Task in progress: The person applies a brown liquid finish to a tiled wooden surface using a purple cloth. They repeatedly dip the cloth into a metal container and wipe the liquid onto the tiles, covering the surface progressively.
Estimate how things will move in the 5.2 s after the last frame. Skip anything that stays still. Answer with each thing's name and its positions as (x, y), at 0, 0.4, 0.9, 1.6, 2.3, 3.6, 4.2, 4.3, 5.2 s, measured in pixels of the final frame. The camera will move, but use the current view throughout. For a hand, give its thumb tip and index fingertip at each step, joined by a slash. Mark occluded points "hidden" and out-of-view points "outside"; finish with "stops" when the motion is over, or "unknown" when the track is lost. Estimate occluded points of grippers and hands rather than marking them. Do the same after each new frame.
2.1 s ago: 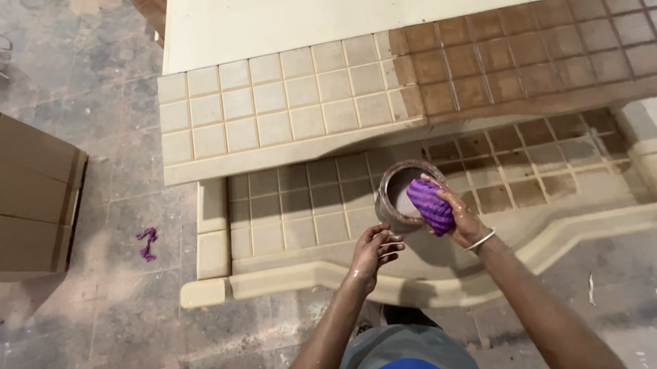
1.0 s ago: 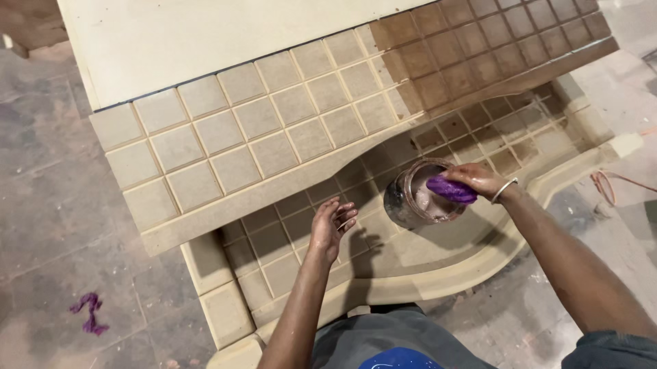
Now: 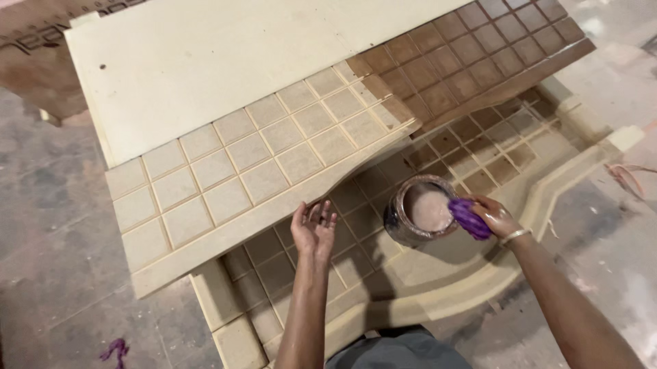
wet purple cloth: (469, 218) (434, 165) (388, 80) (421, 58) (412, 63) (425, 208) (468, 222) (475, 224) (338, 123)
hinged wooden lid with tile pattern: (262, 172) (262, 131) (253, 124) (248, 129) (245, 131) (243, 131) (231, 135) (230, 134) (256, 120)
left hand: (302, 205)/(309, 205) (270, 158)/(279, 148) (255, 140)/(270, 124) (259, 139)/(277, 130) (249, 144)/(268, 142) (242, 148)/(270, 136) (131, 204)/(164, 179) (115, 217)/(147, 186) (113, 210)/(145, 184)
right hand: (474, 207)/(465, 201) (448, 162)/(432, 145) (382, 79)/(399, 58) (418, 81)/(419, 46) (419, 85)/(411, 58) (428, 208)/(426, 197) (467, 207)/(459, 210) (477, 206)/(468, 211) (331, 114)/(343, 109)

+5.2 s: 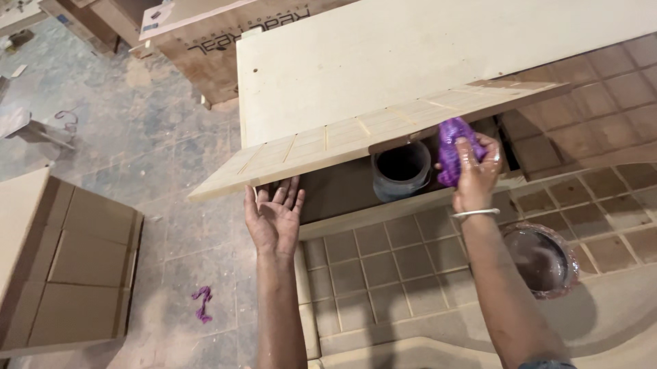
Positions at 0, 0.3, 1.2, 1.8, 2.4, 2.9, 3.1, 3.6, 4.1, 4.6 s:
wet purple cloth: (456, 149) (401, 160) (390, 138) (332, 153) (221, 188) (197, 193) (212, 188) (279, 175) (353, 150) (505, 246)
hinged wooden lid with tile pattern: (364, 131) (359, 130) (345, 130) (348, 129) (357, 130) (357, 130) (359, 128) (355, 127) (339, 130) (336, 166)
left hand: (246, 187)/(270, 171) (228, 190)/(259, 173) (207, 200)/(225, 181) (213, 206)/(226, 180) (220, 205)/(236, 189) (220, 204)/(241, 188) (222, 203)/(242, 187) (214, 200)/(231, 183) (203, 208)/(217, 189) (216, 252)/(254, 238)
right hand: (451, 139)/(463, 135) (405, 151)/(414, 143) (384, 160)/(387, 131) (334, 179)/(320, 151) (237, 209)/(209, 191) (216, 217)/(185, 200) (230, 215)/(207, 194) (286, 189)/(265, 166) (359, 169)/(346, 141) (508, 248)/(509, 232)

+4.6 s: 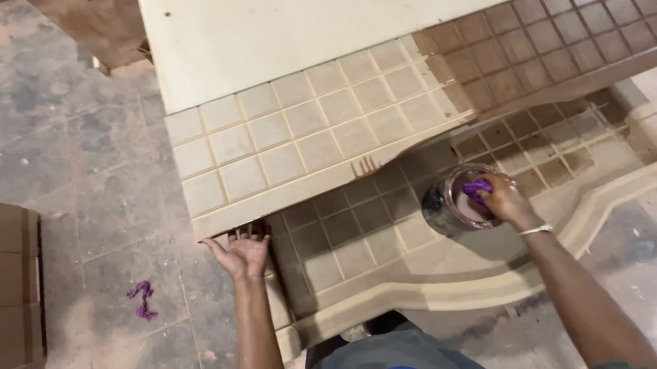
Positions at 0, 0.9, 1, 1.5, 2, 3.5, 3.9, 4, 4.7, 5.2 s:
wet purple cloth: (476, 191) (481, 202) (479, 203) (476, 205) (466, 212) (168, 150) (152, 123) (166, 150) (190, 226) (206, 216)
left hand: (200, 241)/(235, 220) (321, 303)/(366, 221) (291, 311)/(332, 235) (222, 339)/(266, 244) outside (142, 145)/(150, 147) (130, 121)/(141, 122) (123, 114)/(134, 116) (92, 126)/(102, 133) (71, 152)/(81, 160)
right hand: (480, 192)/(478, 178) (481, 194)/(470, 185) (477, 195)/(467, 187) (475, 197)/(465, 189) (469, 212)/(470, 192) (165, 159)/(168, 141) (151, 137)/(151, 122) (165, 156)/(166, 149) (188, 224)/(188, 236) (202, 214)/(211, 224)

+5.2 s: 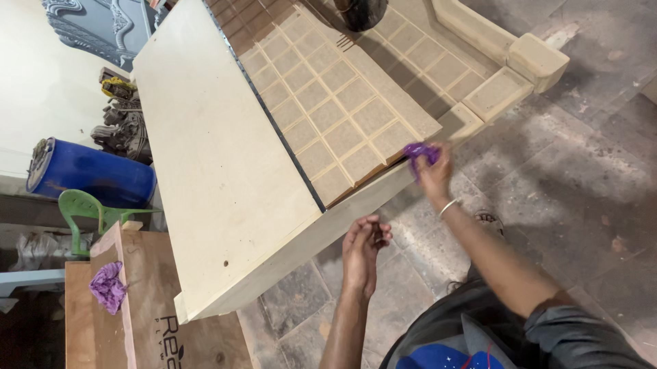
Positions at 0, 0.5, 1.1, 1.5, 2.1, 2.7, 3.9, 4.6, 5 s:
wet purple cloth: (421, 156) (416, 153) (454, 172) (448, 162) (370, 165) (358, 170) (384, 159) hidden hidden
hinged wooden lid with tile pattern: (331, 99) (331, 99) (331, 99) (335, 91) (322, 69) (329, 68) (314, 76) (311, 89) (312, 103)
left hand: (367, 225)/(374, 220) (374, 204)/(383, 199) (422, 143)/(425, 139) (474, 102)/(453, 105) (443, 50)/(420, 65) (428, 50)/(414, 59) (416, 70)/(390, 87) (408, 87)/(394, 100) (412, 92)/(390, 110)
right hand: (420, 159)/(428, 150) (415, 151)/(423, 140) (452, 171)/(452, 158) (451, 167)/(446, 141) (378, 175)/(363, 157) (365, 177)/(349, 170) (397, 164)/(378, 157) (380, 124)/(377, 111) (405, 162)/(398, 152)

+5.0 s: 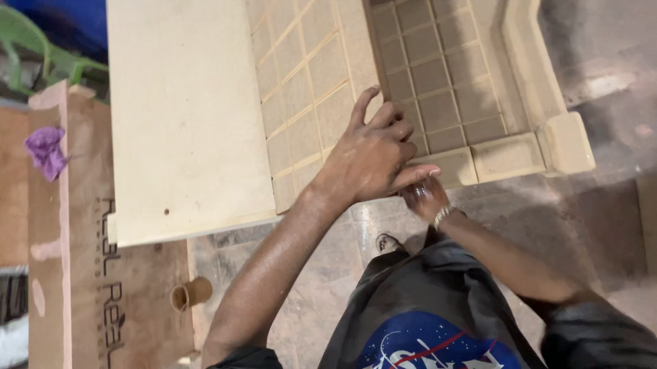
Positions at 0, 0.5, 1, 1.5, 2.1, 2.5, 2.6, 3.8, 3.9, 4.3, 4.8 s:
wet purple cloth: hidden hidden (499, 122) outside outside outside outside hidden hidden (386, 10) outside
hinged wooden lid with tile pattern: (313, 72) (369, 63) (378, 46) (359, 44) (362, 27) (371, 11) outside outside outside outside outside
left hand: (438, 175)/(402, 164) (468, 189)/(431, 179) (464, 147)/(448, 153) (446, 147)/(435, 152) (429, 74)/(422, 96) (423, 77)/(415, 85) (422, 68)/(411, 74) (380, 39)/(374, 48) (383, 31)/(372, 49) (394, 5)/(374, 59) outside/(370, 43)
right hand: (397, 186)/(394, 170) (407, 222)/(393, 209) (500, 122)/(481, 114) outside outside outside outside (408, 93)/(395, 103) (407, 95)/(396, 98) (392, 21)/(383, 16) outside

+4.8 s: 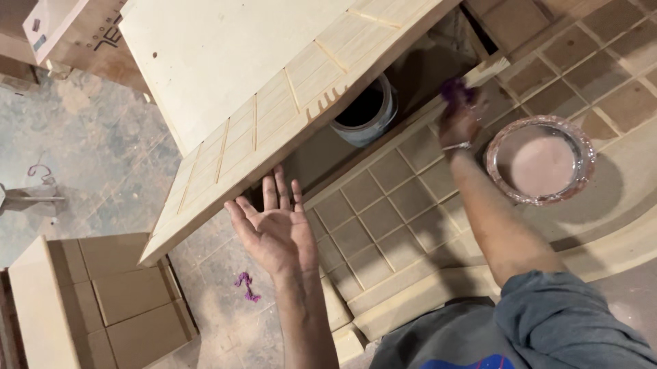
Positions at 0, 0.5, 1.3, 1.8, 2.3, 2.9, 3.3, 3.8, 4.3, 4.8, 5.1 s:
wet purple cloth: (456, 94) (482, 71) (468, 83) (360, 166) (522, 169) (574, 182) (605, 175) (331, 67) (319, 59) (334, 79) (365, 127)
hinged wooden lid with tile pattern: (298, 103) (303, 100) (301, 96) (305, 99) (319, 142) (301, 148) stops
left hand: (225, 209)/(230, 184) (234, 201)/(231, 190) (234, 196)/(237, 180) (242, 197)/(254, 180) (297, 232)/(310, 228) (329, 238)/(330, 230) (306, 201)/(297, 187) (318, 150)/(296, 132) stops
right hand: (439, 112)/(443, 89) (467, 93)/(480, 68) (458, 109)/(471, 76) (364, 184)/(354, 164) (534, 182)/(530, 157) (584, 175)/(567, 166) (629, 165)/(606, 154) (334, 78)/(321, 60) (330, 70)/(313, 64) (350, 87)/(321, 86) (376, 143)/(357, 133)

